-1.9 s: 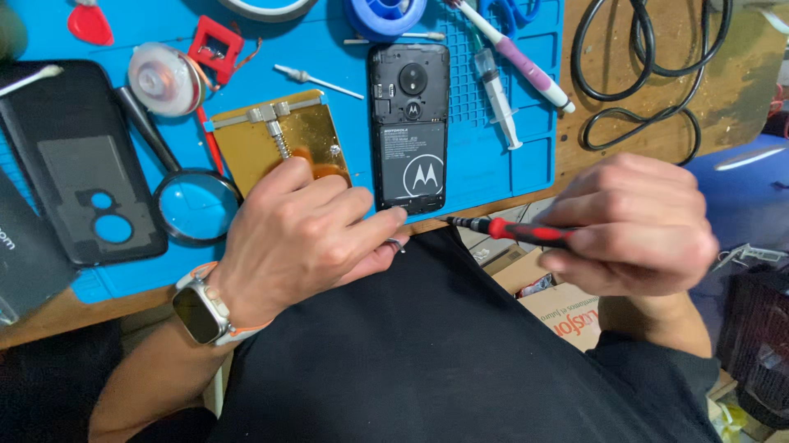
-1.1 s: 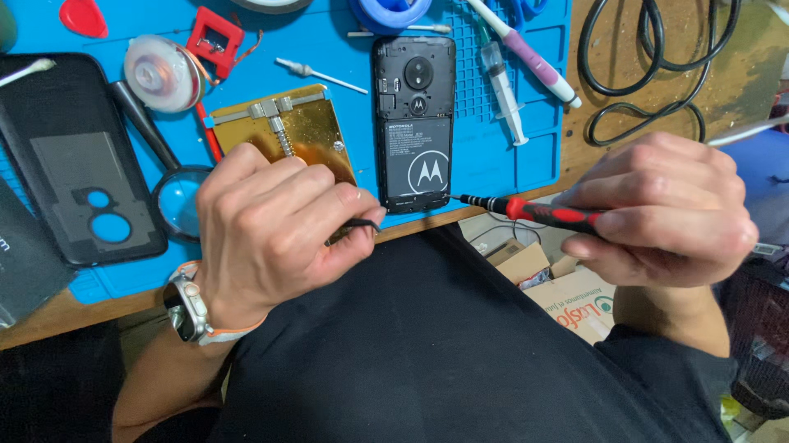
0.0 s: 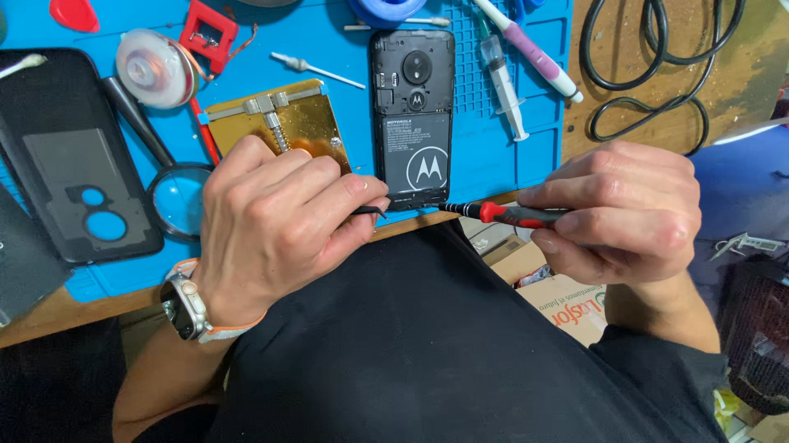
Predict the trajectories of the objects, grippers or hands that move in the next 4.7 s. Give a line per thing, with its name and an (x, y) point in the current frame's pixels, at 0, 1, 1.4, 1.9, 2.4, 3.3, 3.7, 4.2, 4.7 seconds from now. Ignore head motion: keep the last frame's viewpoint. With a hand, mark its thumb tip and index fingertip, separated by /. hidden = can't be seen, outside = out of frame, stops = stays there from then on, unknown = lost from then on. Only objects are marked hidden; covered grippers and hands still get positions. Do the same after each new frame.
red and black precision screwdriver: (524, 217) (491, 239) (490, 251) (468, 223) (495, 249) (500, 273) (512, 264) (499, 254) (504, 257)
black tweezers: (365, 210) (367, 212) (361, 210) (313, 177) (279, 170) hidden hidden hidden hidden
left hand: (376, 181)/(370, 196) (379, 184)/(373, 195) (364, 175)/(365, 193) (359, 164)/(358, 164) (502, 267)/(483, 209) (432, 188)/(454, 119) (374, 150)/(390, 134) (359, 141)/(378, 141) (358, 140)/(378, 141)
right hand: (537, 227)/(559, 234) (467, 275)/(508, 240) (450, 284)/(590, 266) (468, 240)/(477, 207) (431, 317)/(575, 266) (508, 299)/(520, 306) (515, 300)/(568, 302) (529, 283)/(563, 286) (462, 242)/(574, 289)

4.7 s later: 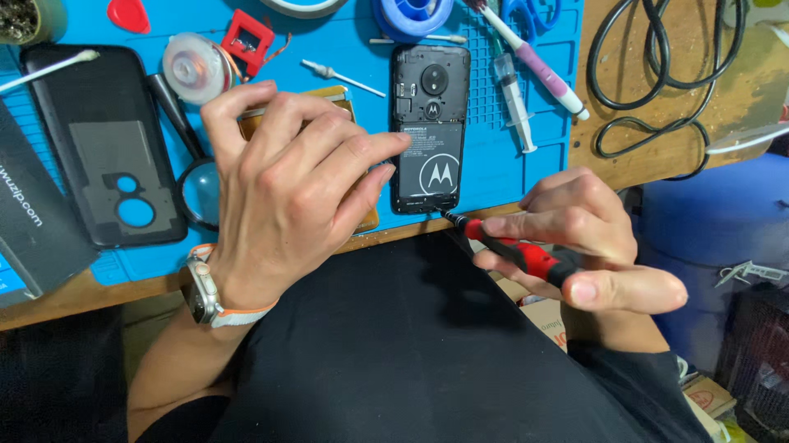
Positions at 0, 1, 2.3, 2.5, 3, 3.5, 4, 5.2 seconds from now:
red and black precision screwdriver: (515, 251) (507, 250) (512, 246) (516, 247) (501, 252) (517, 220) (480, 89) (364, 94)
left hand: (383, 141)/(401, 142) (383, 145)/(399, 140) (380, 143)/(395, 145) (385, 144)/(397, 143) (379, 142)/(396, 142) (360, 140)/(392, 148) (364, 185)/(377, 190) (362, 179)/(369, 191)
right hand: (474, 239)/(580, 277) (486, 248)/(466, 221) (506, 250)/(540, 222) (470, 245)/(544, 230) (526, 270)/(462, 230) (475, 221)/(597, 219) (473, 111)/(518, 85) (377, 121)/(399, 101)

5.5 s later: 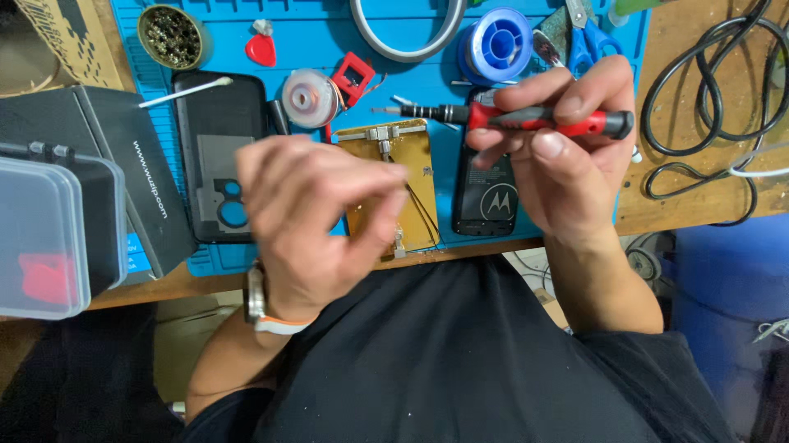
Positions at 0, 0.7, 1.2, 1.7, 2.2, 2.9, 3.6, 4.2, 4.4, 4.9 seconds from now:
red and black precision screwdriver: (518, 118) (528, 140) (534, 143) (573, 142) (572, 147) (574, 154) (573, 166) (582, 175) (579, 175) (585, 183)
left hand: (396, 182)/(398, 179) (397, 167)/(381, 145) (395, 163)/(385, 152) (360, 71)/(346, 94) (392, 122)/(368, 92) (423, 189)/(406, 168) (434, 195)/(416, 174) (428, 185)/(413, 180) (429, 183)/(408, 177) (426, 169)/(400, 172)
right hand: (544, 137)/(566, 114) (564, 150)/(584, 123) (569, 150)/(589, 125) (609, 152)/(639, 133) (605, 157)/(638, 131) (606, 171)/(631, 140) (607, 181)/(624, 149) (616, 193)/(636, 156) (614, 193)/(628, 161) (611, 201)/(635, 170)

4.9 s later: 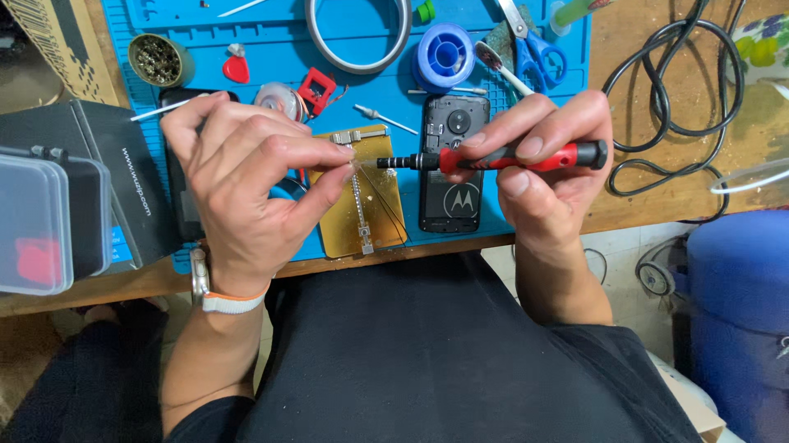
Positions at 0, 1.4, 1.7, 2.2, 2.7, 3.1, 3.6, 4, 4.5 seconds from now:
red and black precision screwdriver: (491, 159) (483, 158) (481, 153) (549, 150) (550, 231) (521, 229) (485, 257) (482, 262) (503, 262)
left hand: (357, 154)/(338, 160) (354, 139)/(349, 163) (356, 141)/(352, 161) (369, 153)/(363, 166) (431, 215)/(393, 213) (427, 199)/(392, 205) (465, 260)/(465, 224) (472, 246)/(454, 240) (408, 189)/(410, 172)
right hand: (512, 172)/(532, 144) (486, 168)/(545, 130) (485, 161)/(559, 120) (576, 158)/(639, 119) (551, 241)/(633, 234) (512, 241)/(589, 239) (465, 281)/(511, 293) (482, 268)/(493, 278) (533, 290)/(531, 280)

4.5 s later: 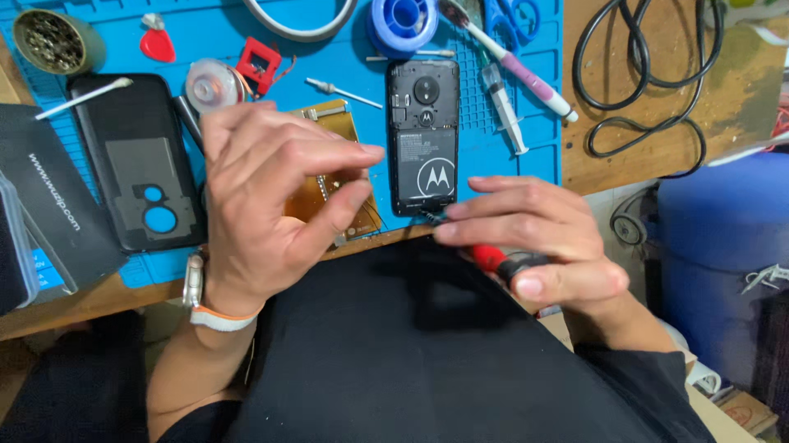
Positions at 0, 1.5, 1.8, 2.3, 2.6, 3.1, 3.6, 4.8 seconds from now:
red and black precision screwdriver: (483, 255) (469, 241) (465, 242) (466, 247) (458, 247) (467, 247) (469, 235) (461, 244)
left hand: (371, 181)/(372, 159) (348, 160)/(354, 161) (352, 160)/(356, 158) (356, 158)/(360, 161) (361, 161)/(361, 160) stops
right hand: (517, 283)/(514, 273) (463, 254)/(525, 260) (446, 249)/(515, 260) (440, 245)/(514, 277) (478, 253)/(481, 271) (437, 244)/(523, 270) (444, 250)/(516, 250) (447, 254)/(499, 264)

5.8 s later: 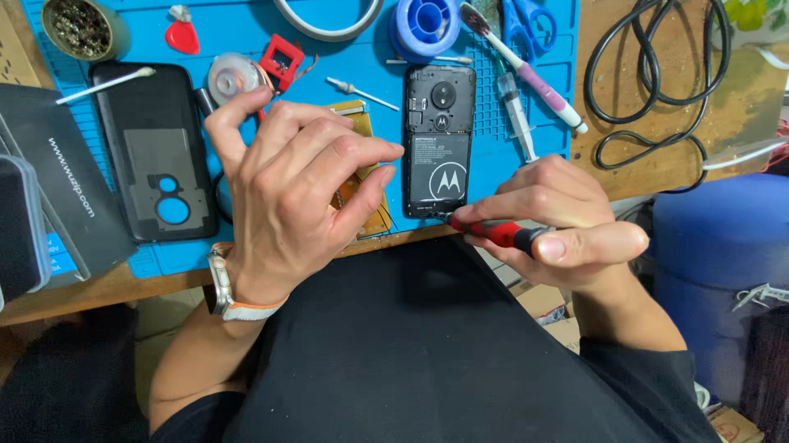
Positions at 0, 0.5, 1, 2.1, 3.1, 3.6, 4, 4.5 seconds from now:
red and black precision screwdriver: (497, 231) (499, 234) (492, 233) (640, 131) (598, 137) (598, 141) (604, 146) (572, 139)
left hand: (390, 150)/(390, 156) (393, 151)/(389, 159) (392, 149)/(392, 155) (431, 217)/(429, 206) (433, 216)/(463, 198) (497, 243)/(484, 208) (476, 242)/(476, 209) (442, 243)/(399, 241)
right hand: (468, 231)/(516, 226) (445, 231)/(523, 230) (483, 241)/(461, 217) (614, 151)/(728, 110) (610, 126)/(666, 87) (607, 124)/(663, 92) (613, 126)/(657, 90) (577, 112)/(614, 78)

